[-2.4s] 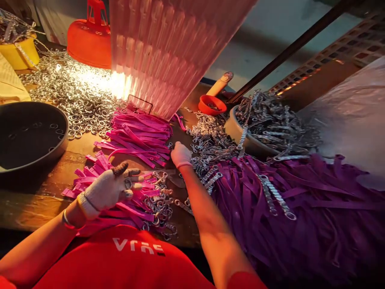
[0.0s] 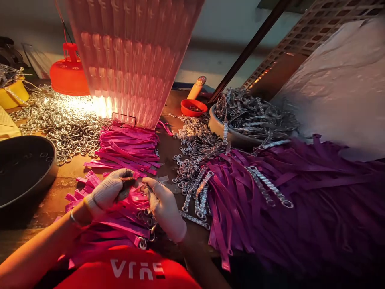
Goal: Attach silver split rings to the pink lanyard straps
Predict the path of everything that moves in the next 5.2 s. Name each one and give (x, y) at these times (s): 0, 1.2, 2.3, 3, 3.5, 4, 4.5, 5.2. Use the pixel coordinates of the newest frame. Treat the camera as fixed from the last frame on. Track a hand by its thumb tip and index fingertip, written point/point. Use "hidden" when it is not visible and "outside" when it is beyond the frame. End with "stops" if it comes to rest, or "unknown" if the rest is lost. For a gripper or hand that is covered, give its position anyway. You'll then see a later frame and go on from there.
silver metal clasp: (143, 187) (132, 213) hidden hidden hidden hidden hidden hidden
silver metal clasp: hidden hidden (159, 156) (151, 174) (118, 217) (135, 203) (147, 197) (131, 208)
silver split ring: (141, 185) (128, 212) hidden hidden hidden hidden hidden hidden
silver split ring: hidden hidden (109, 211) (111, 216) (113, 219) (133, 203) (145, 195) hidden
left hand: (137, 176)/(136, 183) (128, 218)/(132, 222) (106, 203)/(110, 188) (106, 212)/(102, 191) (113, 220)/(112, 202) (131, 199)/(134, 192) unknown
right hand: (147, 188)/(141, 181) (135, 211)/(131, 203) (159, 156)/(159, 156) (149, 175)/(147, 168) (119, 220)/(116, 209) (135, 207)/(135, 214) (146, 201)/(140, 193) (135, 210)/(131, 205)

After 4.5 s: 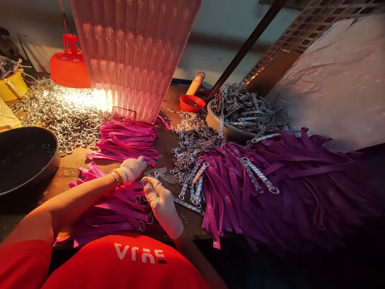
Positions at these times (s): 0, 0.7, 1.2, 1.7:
pink lanyard strap: hidden (119, 178) (119, 178) (131, 175)
silver metal clasp: (146, 184) (132, 193) (130, 199) (131, 195)
silver split ring: (144, 181) hidden hidden (129, 194)
right hand: (146, 186)/(140, 180) (136, 195)/(132, 191) (137, 202)/(134, 201) (136, 195)/(131, 190)

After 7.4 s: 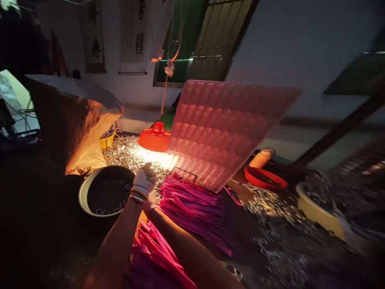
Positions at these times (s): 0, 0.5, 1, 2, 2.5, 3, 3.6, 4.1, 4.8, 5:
pink lanyard strap: hidden hidden hidden hidden hidden hidden hidden (196, 222) (186, 228) (186, 230)
handful of silver split rings: hidden hidden (153, 169) (186, 256) (188, 260) (190, 260) (203, 270) (200, 269) (197, 267) hidden
silver metal clasp: hidden hidden hidden (197, 242) (202, 239) (209, 239) (215, 257) (229, 254) (212, 257) hidden
silver split ring: hidden hidden hidden hidden hidden (201, 244) (212, 253) (225, 250) (209, 254) hidden

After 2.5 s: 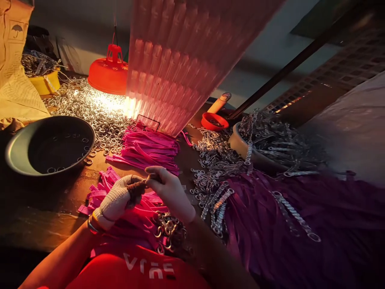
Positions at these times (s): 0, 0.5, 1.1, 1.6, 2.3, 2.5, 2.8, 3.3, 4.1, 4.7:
pink lanyard strap: hidden hidden hidden (150, 165) (135, 173) (135, 175) (136, 177) (137, 175) (135, 175) (140, 192)
handful of silver split rings: (134, 197) (135, 197) (145, 201) (143, 201) (140, 200) hidden hidden hidden hidden hidden
silver metal clasp: (148, 178) (155, 177) (157, 189) (171, 183) (155, 189) hidden hidden hidden (158, 194) hidden
silver split ring: hidden (147, 182) (155, 187) (169, 181) (153, 188) hidden hidden hidden hidden hidden
left hand: (144, 180)/(142, 187) (146, 179)/(144, 187) (157, 183)/(151, 192) (165, 170)/(166, 168) (158, 187)/(149, 196) (158, 187)/(150, 196) (157, 193)/(149, 201) (155, 198)/(149, 202) (151, 194)/(149, 199) (126, 187)/(132, 183)
right hand: (147, 181)/(144, 171) (154, 182)/(149, 174) (158, 193)/(156, 198) (172, 183)/(168, 182) (159, 194)/(154, 193) (160, 194)/(155, 193) (158, 195)/(155, 195) (159, 195)/(155, 193) (158, 200)/(161, 198) (151, 198)/(155, 194)

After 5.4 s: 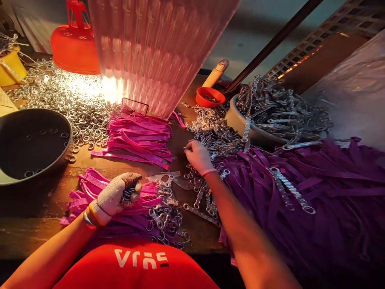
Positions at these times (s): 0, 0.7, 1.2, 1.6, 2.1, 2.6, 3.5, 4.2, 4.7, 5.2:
pink lanyard strap: (123, 157) (123, 157) (123, 157) (120, 155) (122, 163) (138, 165) (126, 186) hidden hidden hidden
handful of silver split rings: (128, 194) (132, 207) (131, 208) hidden hidden hidden hidden (131, 192) (125, 203) (127, 213)
silver metal clasp: (186, 148) (147, 182) (146, 186) (169, 178) (153, 177) (153, 182) (154, 191) hidden hidden hidden
silver metal clasp: hidden (183, 153) (183, 153) (183, 153) (183, 153) (183, 153) (183, 153) (175, 154) (144, 181) (152, 191)
silver split ring: hidden (142, 184) (143, 185) (167, 172) (149, 176) hidden hidden hidden hidden hidden
left hand: (141, 177)/(139, 182) (144, 188)/(142, 194) (147, 188)/(141, 196) (150, 165)/(148, 168) (145, 169)/(144, 173) (141, 190)/(138, 196) (116, 180)/(118, 177) (144, 178)/(145, 182) (141, 188)/(135, 196) (151, 194)/(144, 201)
right hand: (186, 150)/(185, 148) (146, 182)/(146, 174) (147, 190)/(148, 193) (167, 176)/(161, 181) (154, 178)/(149, 172) (143, 186)/(142, 182) (146, 200)/(154, 194) (175, 156)/(171, 153) (150, 187)/(143, 181) (151, 191)/(152, 191)

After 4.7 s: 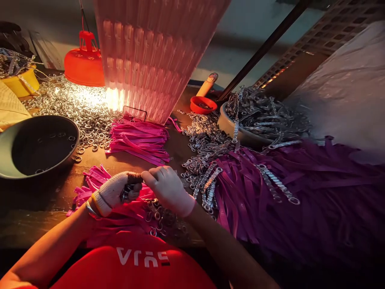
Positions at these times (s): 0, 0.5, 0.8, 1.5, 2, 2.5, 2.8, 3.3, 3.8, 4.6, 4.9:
pink lanyard strap: hidden hidden hidden (132, 155) (127, 168) (126, 170) (126, 168) hidden hidden hidden hidden
handful of silver split rings: (127, 193) (128, 199) (134, 204) hidden hidden hidden hidden (134, 183) (132, 188) (121, 200) (123, 198)
silver metal clasp: (143, 177) (150, 183) (152, 188) (167, 175) (156, 180) (144, 184) hidden hidden hidden hidden hidden
silver metal clasp: hidden hidden hidden hidden hidden hidden hidden hidden (150, 174) (145, 174) (140, 184)
silver split ring: (145, 181) (147, 183) (152, 180) (164, 173) (153, 178) (142, 183) hidden hidden hidden hidden hidden
left hand: (141, 180)/(136, 187) (149, 182)/(143, 190) (154, 181)/(145, 192) (159, 165)/(156, 169) (143, 185)/(139, 190) (139, 187)/(138, 193) (140, 184)/(141, 186) (141, 163)/(149, 173) (144, 179)/(142, 183) (138, 182)/(134, 193) (136, 179)/(133, 191)
right hand: (149, 180)/(142, 176) (149, 182)/(151, 184) (154, 189)/(155, 194) (170, 174)/(164, 170) (148, 182)/(144, 183) (145, 187)/(146, 184) (144, 189)/(148, 186) (186, 163)/(184, 162) (153, 174)/(149, 170) (144, 180)/(138, 169) (139, 184)/(135, 183)

